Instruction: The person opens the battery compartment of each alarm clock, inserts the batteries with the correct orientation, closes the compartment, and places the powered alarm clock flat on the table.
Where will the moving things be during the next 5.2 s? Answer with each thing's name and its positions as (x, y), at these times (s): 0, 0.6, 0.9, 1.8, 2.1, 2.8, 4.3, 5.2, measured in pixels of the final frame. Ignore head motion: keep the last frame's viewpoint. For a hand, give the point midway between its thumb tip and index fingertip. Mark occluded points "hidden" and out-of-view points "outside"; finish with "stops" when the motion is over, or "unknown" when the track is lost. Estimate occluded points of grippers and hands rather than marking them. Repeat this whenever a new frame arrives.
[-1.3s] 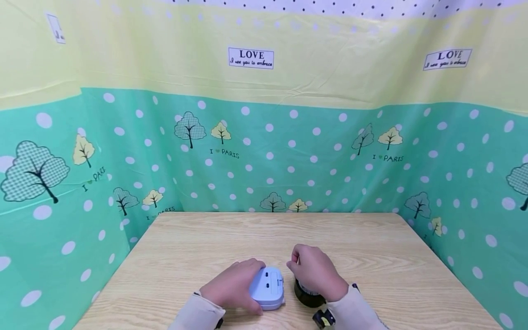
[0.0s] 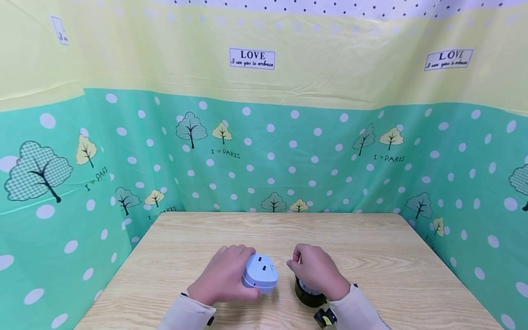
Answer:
left hand: (254, 275) (251, 268) (251, 267) (252, 264) (253, 264) (252, 262) (249, 259) (249, 255)

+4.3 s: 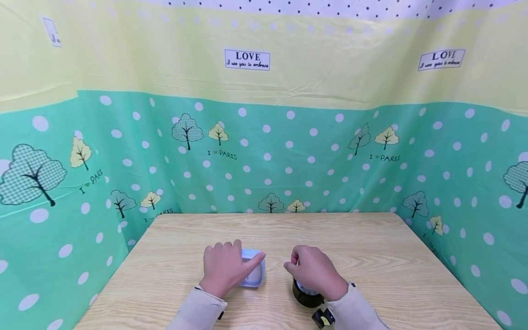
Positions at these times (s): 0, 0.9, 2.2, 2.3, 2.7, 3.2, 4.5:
left hand: (247, 260) (246, 256) (270, 262) (272, 264) (284, 273) (294, 284) (293, 296)
right hand: (287, 271) (294, 268) (311, 268) (312, 268) (313, 270) (312, 272) (314, 279)

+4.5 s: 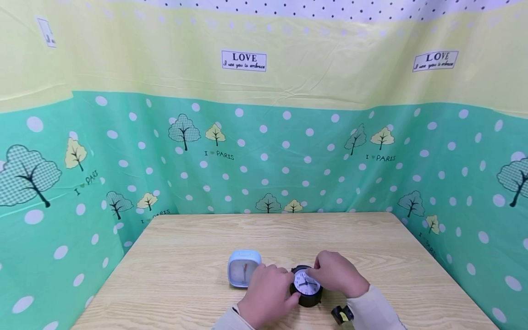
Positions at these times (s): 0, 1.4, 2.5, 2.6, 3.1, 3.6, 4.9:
left hand: (291, 296) (292, 286) (293, 281) (293, 281) (295, 277) (295, 269) (294, 282)
right hand: (312, 278) (309, 272) (306, 274) (306, 278) (307, 281) (306, 288) (313, 263)

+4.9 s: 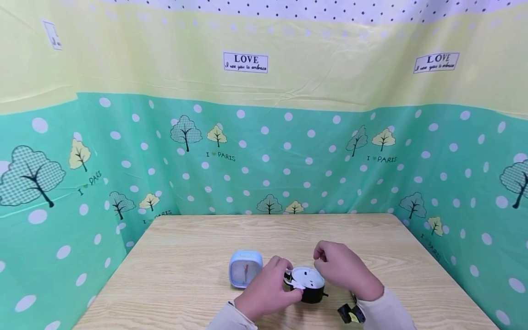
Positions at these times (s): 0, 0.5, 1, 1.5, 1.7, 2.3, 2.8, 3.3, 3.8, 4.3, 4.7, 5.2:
left hand: (295, 283) (294, 285) (293, 285) (294, 286) (295, 286) (294, 290) (295, 292) (295, 295) stops
right hand: (315, 264) (318, 272) (320, 279) (318, 284) (316, 283) (315, 285) (313, 285) stops

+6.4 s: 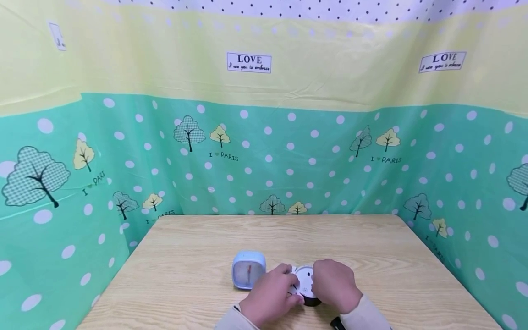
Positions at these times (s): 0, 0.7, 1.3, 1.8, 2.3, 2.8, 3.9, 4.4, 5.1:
white battery cover: hidden hidden hidden (316, 281) (316, 277) (316, 268) (326, 265) (328, 270) (330, 273)
right hand: (315, 286) (315, 285) (315, 283) (316, 282) (315, 280) (316, 276) (327, 269) (328, 273) (331, 277)

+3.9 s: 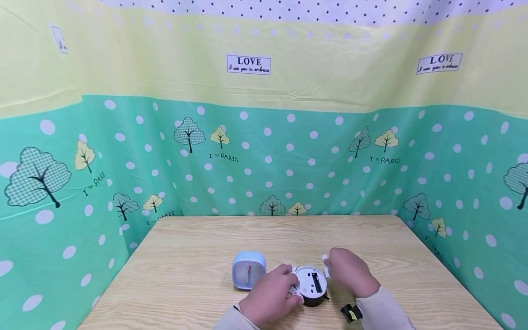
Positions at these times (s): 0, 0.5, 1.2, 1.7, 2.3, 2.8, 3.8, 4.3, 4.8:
right hand: (326, 269) (328, 272) (331, 276) (332, 278) (333, 277) (333, 277) (345, 282) (349, 292) (354, 293)

